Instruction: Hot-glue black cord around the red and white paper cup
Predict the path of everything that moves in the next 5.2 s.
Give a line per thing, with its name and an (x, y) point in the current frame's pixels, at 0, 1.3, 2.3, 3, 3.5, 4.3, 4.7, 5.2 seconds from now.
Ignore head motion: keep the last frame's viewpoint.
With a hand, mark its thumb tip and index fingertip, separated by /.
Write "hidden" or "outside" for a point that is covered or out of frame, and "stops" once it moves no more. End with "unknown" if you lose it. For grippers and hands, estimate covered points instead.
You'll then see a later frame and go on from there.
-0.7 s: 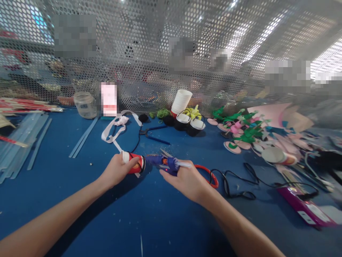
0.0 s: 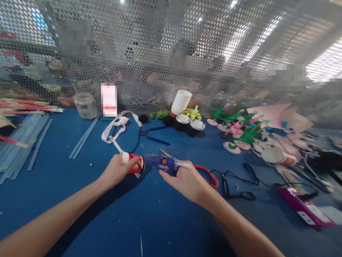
red and white paper cup: (133, 163) (132, 163) (133, 163) (133, 163) (131, 159) (133, 163) (135, 164) (137, 170)
blue hot glue gun: (164, 163) (163, 169) (163, 158) (164, 158) (184, 136) (185, 142) stops
black cord: (138, 144) (138, 144) (138, 144) (138, 144) (138, 144) (142, 148) (147, 149) (153, 153)
left hand: (140, 158)/(137, 168) (139, 157)/(135, 167) (139, 159)/(132, 173) (139, 158)/(131, 173) (137, 155)/(126, 165) (143, 168)/(140, 176) (145, 168)/(140, 177) (145, 161)/(142, 170)
right hand: (163, 169)/(166, 175) (165, 176)/(170, 181) (161, 165)/(169, 170) (162, 166)/(168, 171) (183, 139)/(183, 146) (141, 161)/(144, 162) (148, 157)/(149, 161) (152, 149)/(150, 147)

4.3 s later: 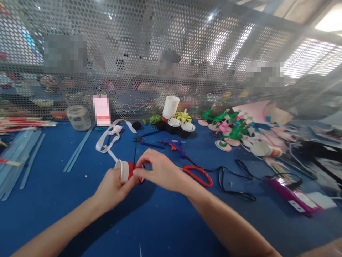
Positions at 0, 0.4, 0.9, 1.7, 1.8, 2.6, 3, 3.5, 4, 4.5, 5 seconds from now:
red and white paper cup: (129, 171) (130, 172) (132, 177) (132, 177) (132, 177) (128, 172) (128, 172) (126, 169) (125, 166) (136, 170) (139, 180)
black cord: (135, 156) (139, 156) (146, 160) (144, 157) (144, 158) (140, 152) (139, 154) (139, 152) (137, 150) (140, 150) (134, 157)
left hand: (139, 175)/(136, 184) (140, 175)/(136, 184) (140, 168)/(137, 177) (139, 174)/(132, 187) (139, 175)/(134, 187) (130, 161)/(133, 163) (130, 162)/(134, 165) (131, 164)/(132, 165) (125, 154)/(132, 158) (142, 167)/(139, 174) (145, 173)/(138, 184)
right hand: (136, 169)/(139, 168) (142, 164)/(143, 167) (145, 155)/(143, 154) (145, 160)/(142, 159) (145, 160)/(142, 159) (148, 154)/(144, 154) (144, 165)/(144, 170) (144, 163)/(145, 169) (143, 169)/(146, 172) (146, 153)/(136, 151) (149, 148)/(144, 144)

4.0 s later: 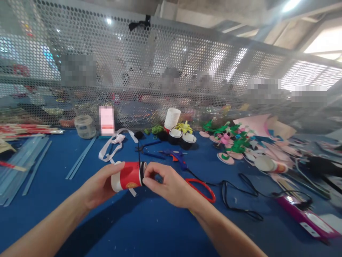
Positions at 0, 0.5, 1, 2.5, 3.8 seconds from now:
red and white paper cup: (128, 176) (138, 181) (140, 191) (131, 185) (131, 184)
blue hot glue gun: (176, 156) (176, 156) (176, 156) (166, 186) (164, 190)
black cord: (140, 161) (142, 160) (137, 167) (131, 164) (131, 164)
left hand: (129, 164)/(134, 168) (144, 177)/(141, 185) (147, 184)/(139, 195) (136, 177)/(133, 188) (136, 174)/(134, 184)
right hand: (145, 180)/(148, 183) (149, 163)/(139, 161) (151, 159)/(147, 154) (162, 195)/(168, 201) (164, 197)/(170, 202)

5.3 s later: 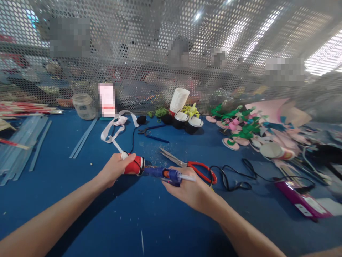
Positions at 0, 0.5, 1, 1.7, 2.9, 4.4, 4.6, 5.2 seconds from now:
blue hot glue gun: (166, 174) (167, 171) (167, 167) (165, 162) (164, 165) (163, 176) (163, 176) (182, 133)
right hand: (167, 181)/(173, 186) (166, 177)/(172, 181) (167, 173)/(170, 178) (164, 168)/(170, 175) (165, 171)/(171, 176) (167, 181)/(172, 186) (166, 181)/(172, 186) (178, 136)/(179, 144)

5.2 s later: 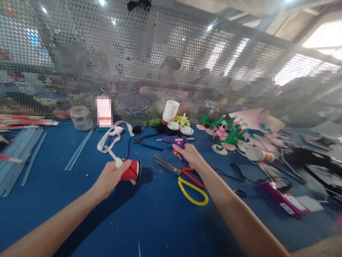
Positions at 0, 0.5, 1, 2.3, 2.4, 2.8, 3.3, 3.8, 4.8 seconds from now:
red and white paper cup: (129, 169) (131, 169) (131, 168) (135, 166) (135, 166) (135, 166) (136, 168) (135, 166) (131, 183)
black cord: (129, 151) (129, 151) (136, 153) (147, 151) (147, 150) (146, 151) (146, 150) (146, 148) (142, 165)
left hand: (133, 160)/(135, 173) (134, 162)/(134, 172) (135, 155)/(134, 170) (143, 159)/(141, 167) (143, 160)/(141, 167) (142, 163)/(137, 172) (142, 167)/(138, 176) (141, 169)/(135, 178) (137, 178)/(138, 178)
right hand: (172, 145)/(174, 152) (148, 157)/(150, 154) (138, 160)/(141, 163) (148, 151)/(145, 150) (148, 152)/(144, 149) (147, 153)/(144, 151) (147, 153)/(144, 151) (146, 151)/(144, 149) (147, 164)/(145, 179)

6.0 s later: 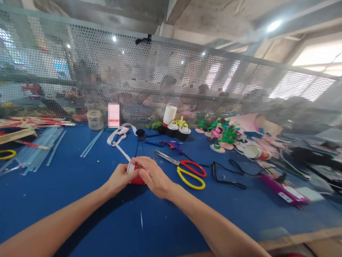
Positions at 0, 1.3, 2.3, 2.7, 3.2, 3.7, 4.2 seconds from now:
red and white paper cup: (137, 174) (140, 180) (135, 173) (129, 172) stops
blue hot glue gun: (175, 146) hidden (174, 136) (164, 166) (162, 172) (162, 175) (161, 175)
left hand: (144, 170)/(138, 177) (147, 174)/(146, 183) (139, 164)/(139, 172) (133, 162)/(131, 170) (134, 160)/(128, 171) (134, 161)/(131, 170) (133, 160)/(128, 170)
right hand: (139, 171)/(131, 162) (146, 129)/(146, 127) (170, 146)/(170, 146) (159, 177)/(160, 179) (159, 179)/(168, 184) stops

